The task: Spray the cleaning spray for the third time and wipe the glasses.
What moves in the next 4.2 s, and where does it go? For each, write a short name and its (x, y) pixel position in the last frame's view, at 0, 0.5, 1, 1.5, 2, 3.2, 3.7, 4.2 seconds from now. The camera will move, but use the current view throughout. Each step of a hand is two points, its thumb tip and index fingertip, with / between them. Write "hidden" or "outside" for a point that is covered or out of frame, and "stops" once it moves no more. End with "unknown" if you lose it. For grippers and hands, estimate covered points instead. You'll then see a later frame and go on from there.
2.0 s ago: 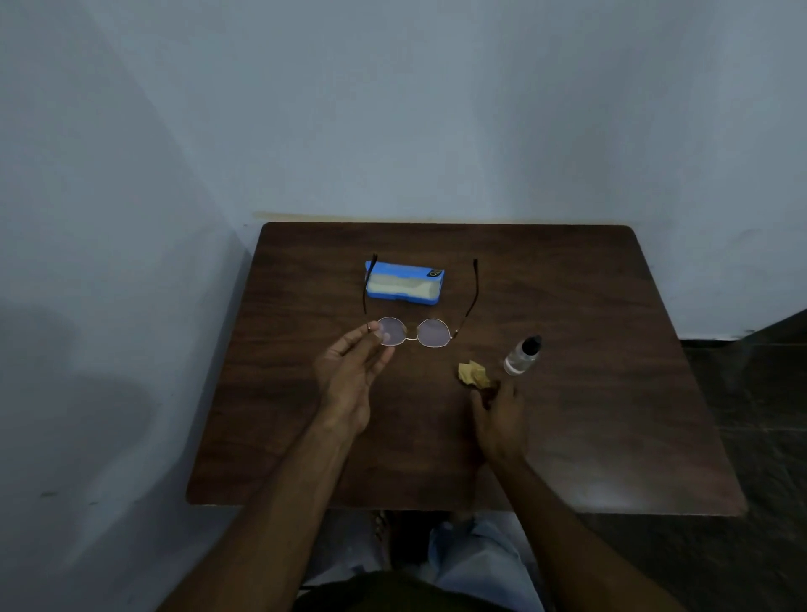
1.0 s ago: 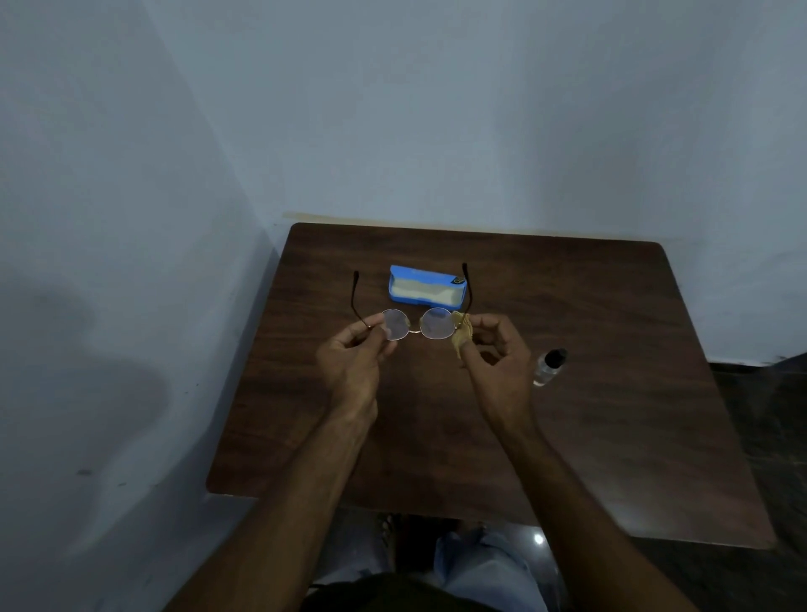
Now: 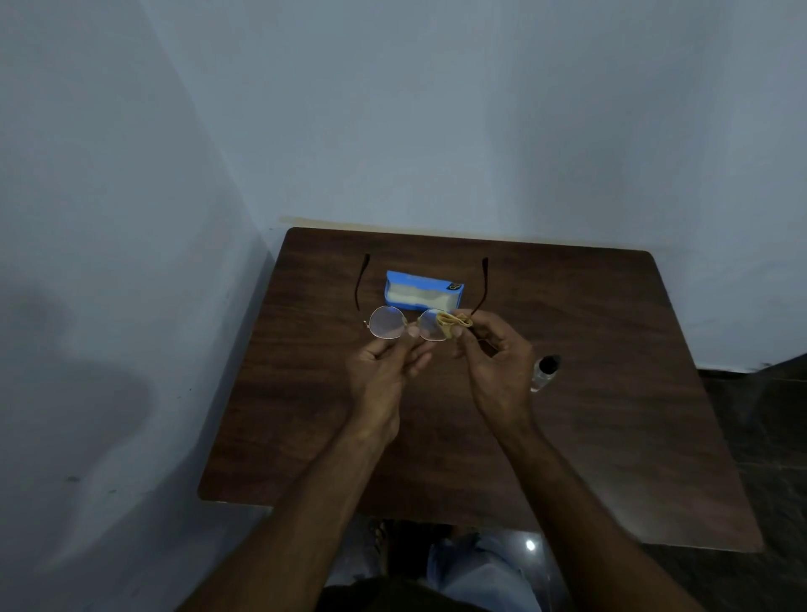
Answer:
round metal-framed glasses: (412, 326) (408, 332) (410, 321) (410, 319) (407, 326) (395, 328) (408, 332) (429, 324)
yellow cleaning cloth: (453, 322) (478, 276) (463, 302) (450, 312) (464, 250) (455, 258) (478, 273) (469, 329)
left hand: (415, 332)/(418, 328) (410, 339)/(412, 335) (413, 327)/(417, 324) (413, 327)/(416, 325) (409, 335)/(413, 332) (399, 336)/(399, 331) (410, 340)/(412, 335) (432, 333)/(436, 331)
right hand: (457, 329)/(458, 312) (479, 284)/(542, 243) (464, 308)/(519, 267) (447, 317)/(503, 274) (465, 248)/(545, 197) (455, 261)/(529, 207) (476, 277)/(551, 224) (470, 334)/(523, 286)

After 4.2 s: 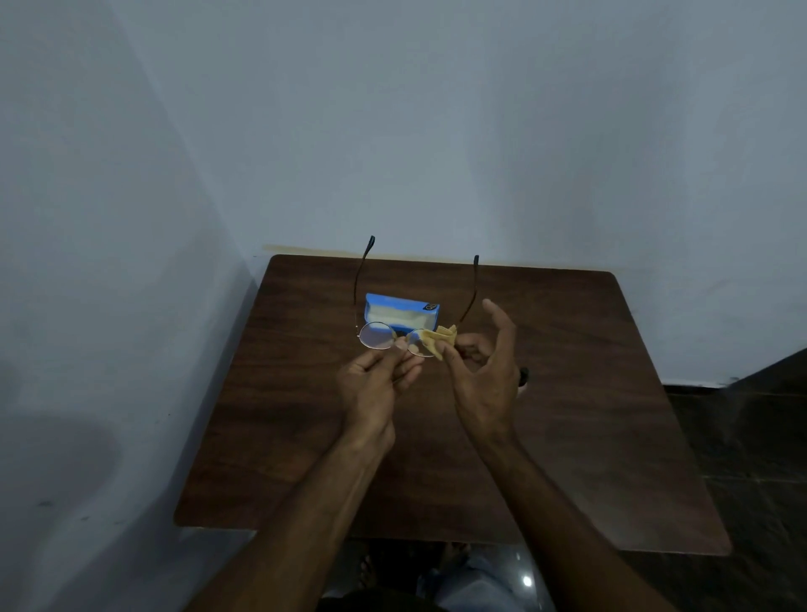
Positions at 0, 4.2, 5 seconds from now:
yellow cleaning cloth: (438, 341) (354, 278) (353, 333)
left hand: (404, 347)/(408, 344) (400, 361)/(403, 362) (391, 350)/(394, 356)
right hand: (439, 346)/(485, 300) (357, 267)/(414, 215) (351, 319)/(390, 256)

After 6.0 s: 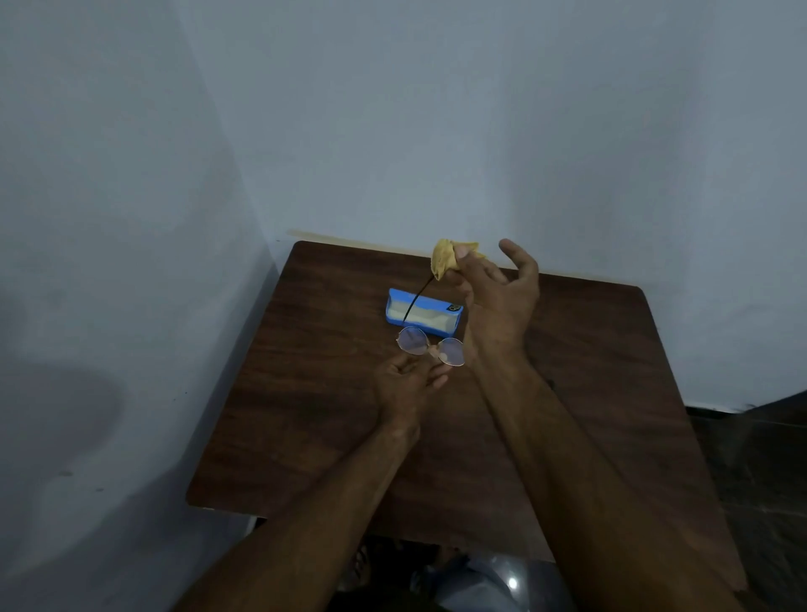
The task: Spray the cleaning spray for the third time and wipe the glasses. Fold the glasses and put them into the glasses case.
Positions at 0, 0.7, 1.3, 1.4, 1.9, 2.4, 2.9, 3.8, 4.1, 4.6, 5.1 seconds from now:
round metal-framed glasses: (432, 346) (402, 346) (419, 352) (423, 351) (428, 340) (431, 334) (409, 319) (434, 318) (441, 321) (442, 325) (435, 317)
yellow cleaning cloth: (449, 257) (460, 410) (466, 421) stops
left hand: (430, 357)/(433, 357) (408, 353)/(409, 349) (423, 359)/(424, 357) (428, 358)/(428, 356) (432, 354)/(437, 353) (435, 342)/(438, 341) (413, 325)/(417, 321) (438, 322)/(443, 324) (439, 324)/(444, 329) (379, 321)/(381, 316) (389, 309)/(393, 300)
right hand: (458, 248)/(496, 242) (469, 414)/(473, 411) (492, 348)/(494, 330) (484, 339)/(486, 321) (438, 355)/(436, 343) (443, 274)/(423, 225) (472, 319)/(465, 306) (474, 330)/(471, 310) (475, 322)/(474, 313) (464, 326)/(465, 324) (459, 320)/(458, 319)

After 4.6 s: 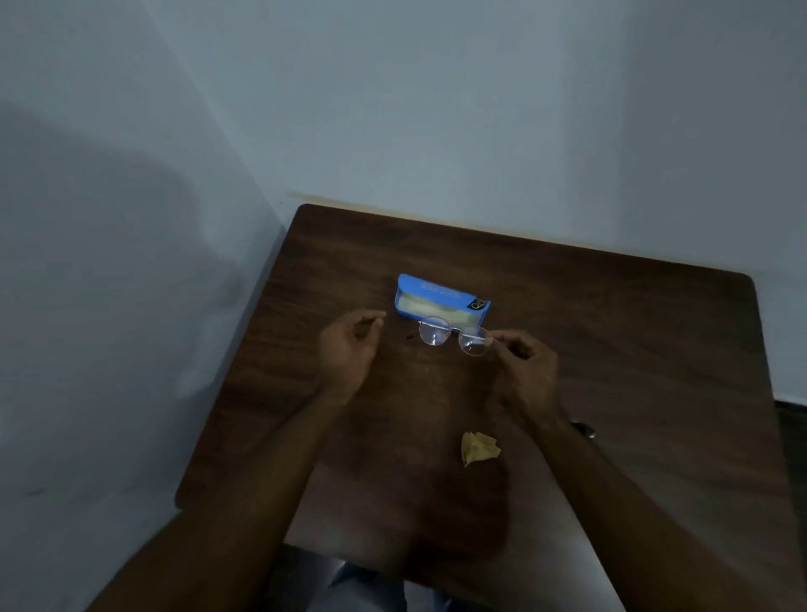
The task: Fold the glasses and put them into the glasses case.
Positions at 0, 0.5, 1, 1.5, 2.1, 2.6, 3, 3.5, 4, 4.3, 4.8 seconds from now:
round metal-framed glasses: (455, 334) (451, 316) (445, 296) (435, 305) stops
yellow cleaning cloth: (478, 448) (478, 448) (478, 448) (478, 448) (478, 448) (478, 448) (478, 448) (469, 441) (455, 400) (455, 395) (448, 379)
left hand: (379, 324)/(381, 317) (397, 302)/(404, 289) (403, 308)/(418, 269) (407, 308)/(416, 268) (409, 308)/(413, 264) (411, 310)/(413, 276) (410, 316)/(409, 280) (430, 397)/(432, 379) (452, 391)/(451, 376) (450, 382)/(456, 361) (440, 375)/(434, 350)
right hand: (484, 339)/(485, 336) (481, 324)/(480, 323) (474, 302)/(475, 300) (467, 310)/(471, 313) (473, 313)/(476, 313) (474, 318)/(480, 303) (473, 393)/(478, 391) (473, 436)/(470, 426) (470, 411)/(469, 395) (461, 394)/(470, 378) (443, 379)/(445, 369)

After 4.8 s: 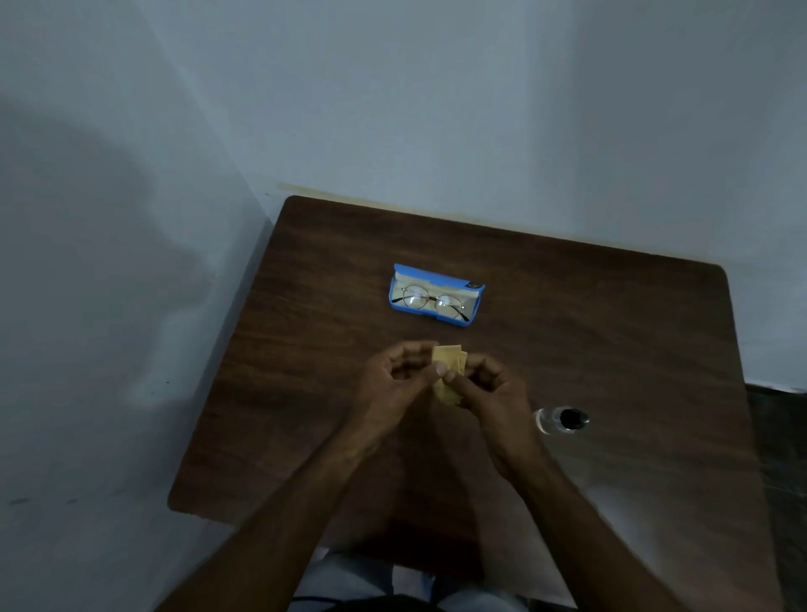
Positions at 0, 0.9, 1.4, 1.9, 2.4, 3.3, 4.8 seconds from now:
yellow cleaning cloth: (449, 371) (441, 349) (431, 294) (431, 296) (433, 294) hidden hidden
blue glasses case: (436, 295) (436, 295) (436, 295) (436, 295) (436, 295) (436, 302) (439, 236)
left hand: (441, 367)/(435, 343) (433, 339)/(439, 337) (424, 297)/(422, 286) (426, 303)/(423, 293) (428, 304)/(425, 299) (398, 286)/(393, 272) (405, 230)/(398, 211)
right hand: (447, 371)/(446, 361) (458, 354)/(445, 342) (440, 304)/(445, 296) (444, 305)/(440, 298) (430, 320)/(433, 308) (469, 296)/(479, 292) (473, 236)/(484, 231)

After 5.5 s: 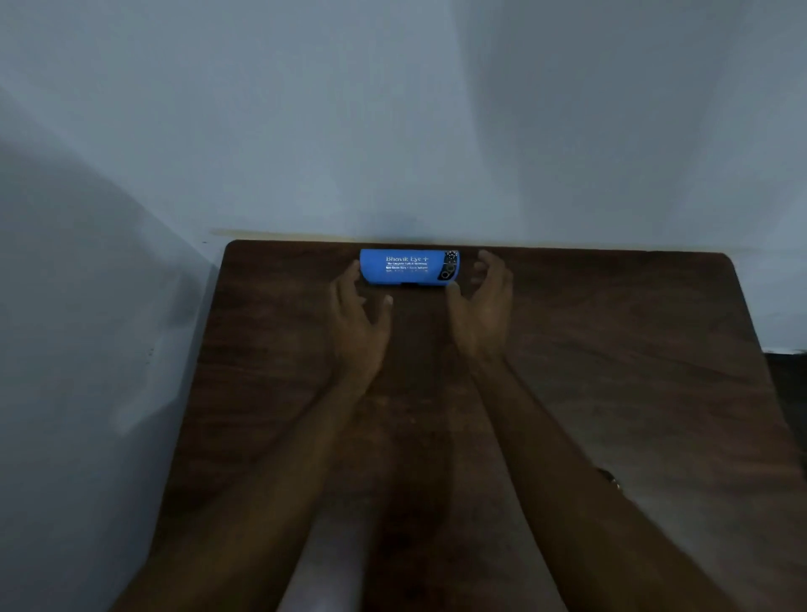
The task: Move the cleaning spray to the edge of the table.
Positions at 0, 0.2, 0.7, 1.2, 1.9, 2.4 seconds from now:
clear spray bottle with black top: (609, 480) (609, 480) (609, 480) (609, 480) (573, 392) (525, 263)
left hand: (388, 298)/(355, 267) (450, 368)/(424, 329) (479, 414)/(457, 370) (481, 416)/(457, 374) (475, 415)/(457, 377) (475, 412)/(458, 375)
right hand: (455, 287)/(484, 255) (480, 324)/(504, 281) (614, 424)/(615, 379) (606, 493)/(606, 445) (544, 393)/(565, 365) (515, 279)/(525, 259)

